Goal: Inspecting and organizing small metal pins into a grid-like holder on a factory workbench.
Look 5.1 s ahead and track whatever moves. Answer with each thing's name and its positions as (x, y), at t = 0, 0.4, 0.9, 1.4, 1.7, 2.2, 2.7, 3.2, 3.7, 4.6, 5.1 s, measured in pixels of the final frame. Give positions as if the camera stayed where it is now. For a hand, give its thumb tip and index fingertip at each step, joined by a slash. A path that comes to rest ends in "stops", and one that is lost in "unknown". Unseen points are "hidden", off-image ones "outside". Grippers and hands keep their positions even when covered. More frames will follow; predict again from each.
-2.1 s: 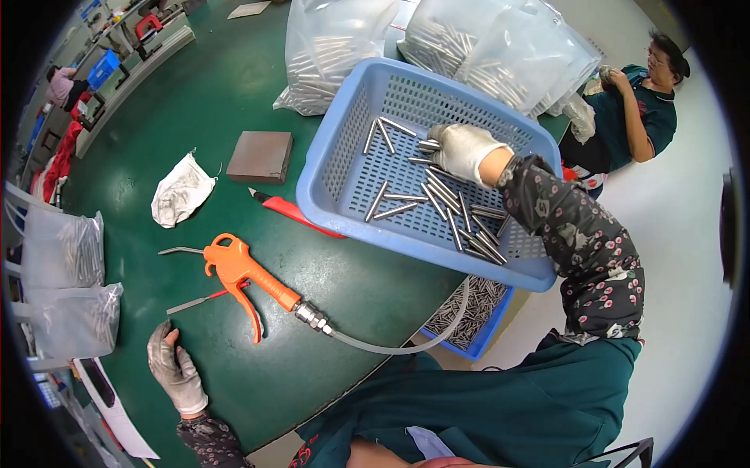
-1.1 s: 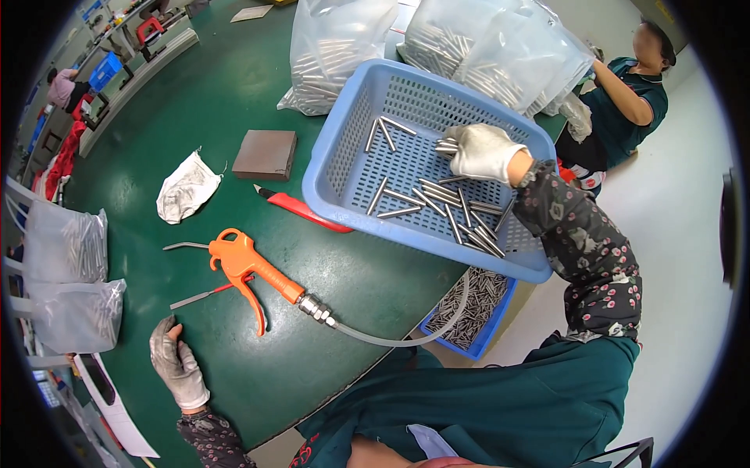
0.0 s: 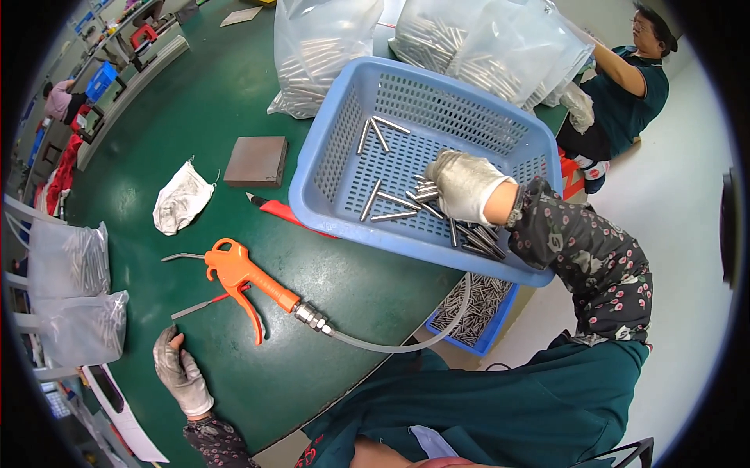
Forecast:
bundle of metal pins: (429, 190) (423, 169) (433, 159) (426, 170) (422, 177) (383, 193) (390, 179) (379, 224) (380, 216) (227, 344) (183, 340)
left hand: (182, 358)/(177, 341) (182, 357)/(180, 340) (183, 357)/(180, 340) (184, 356)/(181, 340) (183, 358)/(179, 341) (182, 359)/(178, 342) (179, 363)/(177, 344) (180, 360)/(174, 342) (182, 355)/(179, 339) (276, 403)/(144, 315) (225, 377)/(156, 317)
right hand: (446, 193)/(435, 186) (448, 169)/(440, 155) (453, 160)/(442, 152) (454, 190)/(452, 174) (438, 188)/(432, 184) (406, 197)/(389, 186) (409, 187)/(400, 180) (389, 211)/(374, 203) (393, 208)/(386, 196) (209, 340)/(189, 318) (178, 345)/(173, 333)

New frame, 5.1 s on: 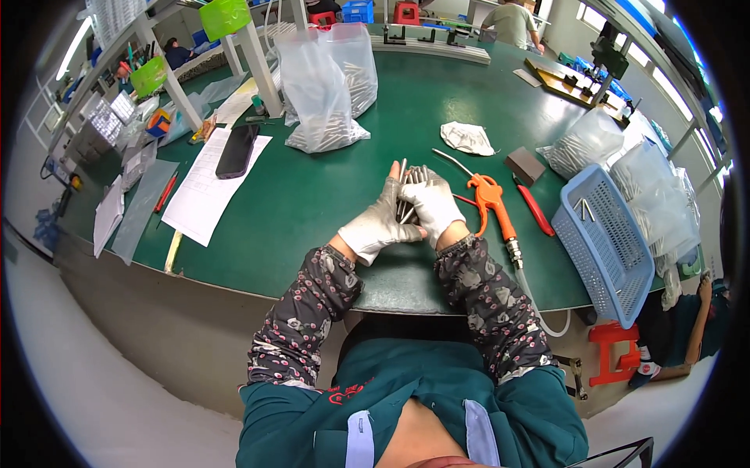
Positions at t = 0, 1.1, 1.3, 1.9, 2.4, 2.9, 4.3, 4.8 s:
bundle of metal pins: (410, 192) (386, 181) (376, 179) (392, 206) (394, 209) (397, 215) (395, 199) (391, 197)
left hand: (426, 233)/(394, 165) (390, 168)/(402, 169) (381, 166)/(396, 168) (403, 198)/(404, 187) (410, 213)/(416, 190) (408, 209)/(418, 195) (412, 207)/(401, 189) (397, 192)/(402, 176)
right hand: (401, 191)/(402, 183) (385, 190)/(401, 174) (377, 196)/(399, 169) (391, 235)/(396, 170) (391, 241)/(386, 179) (396, 235)/(389, 181) (395, 215)/(398, 176) (396, 218)/(396, 181)

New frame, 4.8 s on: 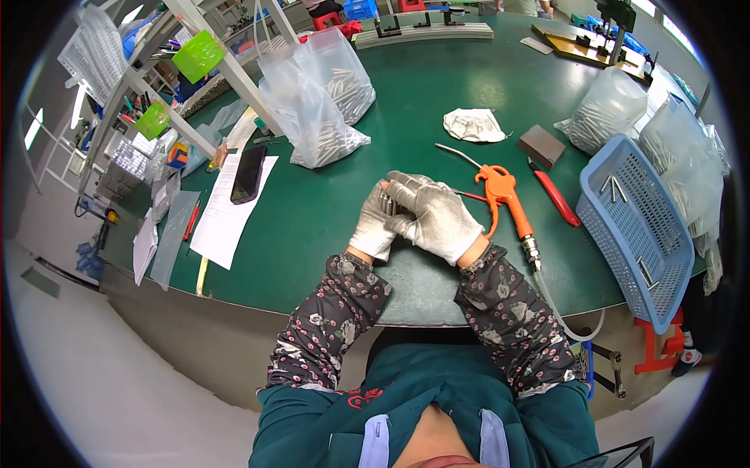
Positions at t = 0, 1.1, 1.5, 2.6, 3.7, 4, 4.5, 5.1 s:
bundle of metal pins: (390, 204) (407, 201) (414, 205) (413, 203) (414, 200) (414, 199) (416, 205) (412, 205)
small flat file with red handle: hidden (443, 189) (443, 174) (438, 194) (443, 186) (456, 171) (438, 213) (426, 207)
left hand: (398, 197)/(401, 179) (421, 218)/(411, 193) (425, 223)/(420, 197) (424, 228)/(423, 202) (426, 228)/(424, 201) (427, 221)/(420, 195) stops
right hand: (394, 225)/(390, 187) (459, 187)/(459, 187) (450, 178)/(446, 180) (436, 193)/(445, 193) (446, 182)/(452, 185) (461, 179)/(462, 180) (449, 235)/(440, 207) (433, 225)/(427, 208)

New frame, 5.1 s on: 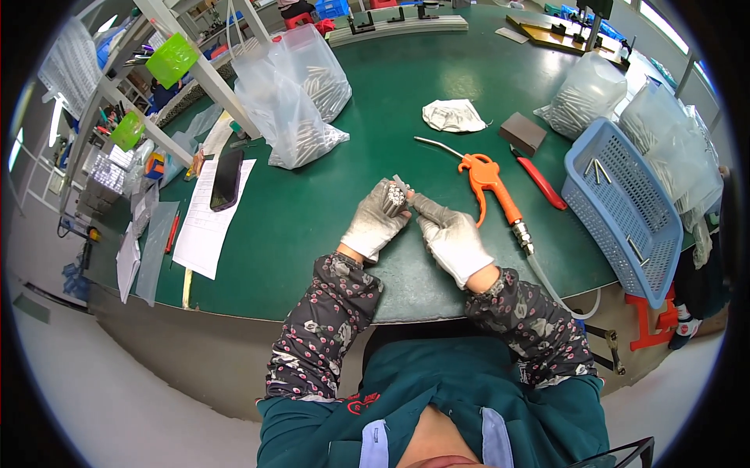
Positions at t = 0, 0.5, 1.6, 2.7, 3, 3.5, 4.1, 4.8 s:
small flat file with red handle: (414, 199) (411, 186) (411, 195) (412, 185) (408, 183) (414, 187) (409, 208) (430, 181)
right hand: (419, 218)/(411, 200) (420, 199)/(409, 181) (421, 215)/(410, 194) (422, 206)/(410, 189) (422, 203)/(413, 185) (428, 210)/(415, 188) (421, 225)/(407, 205) (440, 200)/(429, 183)

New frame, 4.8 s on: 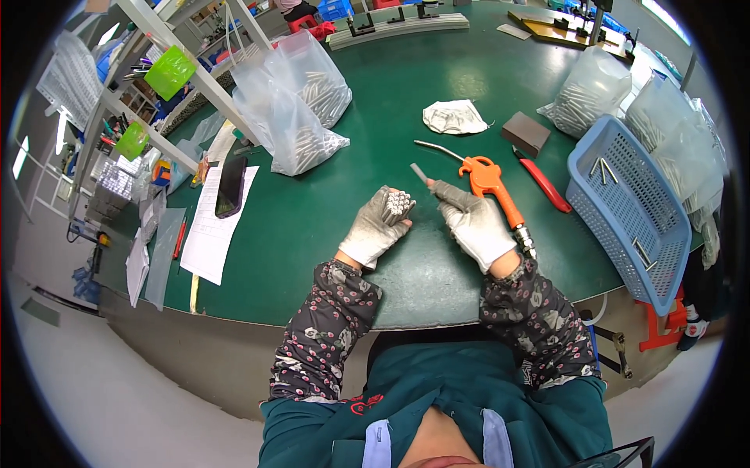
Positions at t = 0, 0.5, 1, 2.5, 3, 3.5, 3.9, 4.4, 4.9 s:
small flat file with red handle: (431, 186) (412, 206) (412, 200) (405, 201) (410, 187) (470, 157) (482, 169) (498, 188) (498, 188)
left hand: (410, 227)/(402, 195) (409, 225)/(399, 194) (408, 225)/(403, 196) (413, 225)/(405, 193) (414, 231)/(410, 199) (412, 231)/(404, 201) (417, 230)/(411, 198) (423, 232)/(406, 199) (422, 230)/(394, 175)
right hand: (442, 205)/(430, 187) (430, 227)/(416, 204) (423, 216)/(414, 198) (426, 223)/(415, 203) (415, 193)/(417, 189) (475, 166)/(476, 155) (480, 171)/(483, 160) (400, 223)/(409, 195) (403, 229)/(402, 198)

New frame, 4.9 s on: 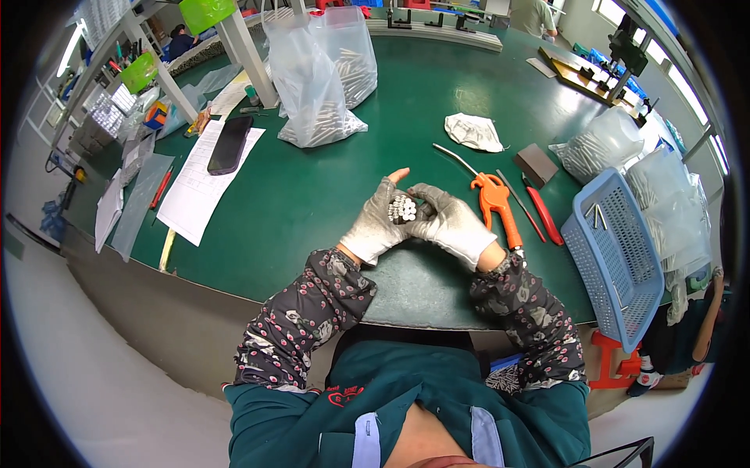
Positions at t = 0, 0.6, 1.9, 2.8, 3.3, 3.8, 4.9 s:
brown sanding block: (536, 165) (533, 161) (420, 202) (441, 175) (448, 173) (455, 177) (425, 204)
left hand: (420, 231)/(405, 171) (411, 226)/(407, 171) (413, 219)/(400, 153) (417, 231)/(399, 165) (417, 230)/(401, 165) (415, 225)/(403, 163) (414, 224)/(395, 160)
right hand: (405, 226)/(407, 196) (524, 171)/(549, 149) (427, 229)/(422, 183) (443, 200)/(444, 159) (450, 194)/(456, 156) (457, 199)/(465, 161) (428, 232)/(426, 193)

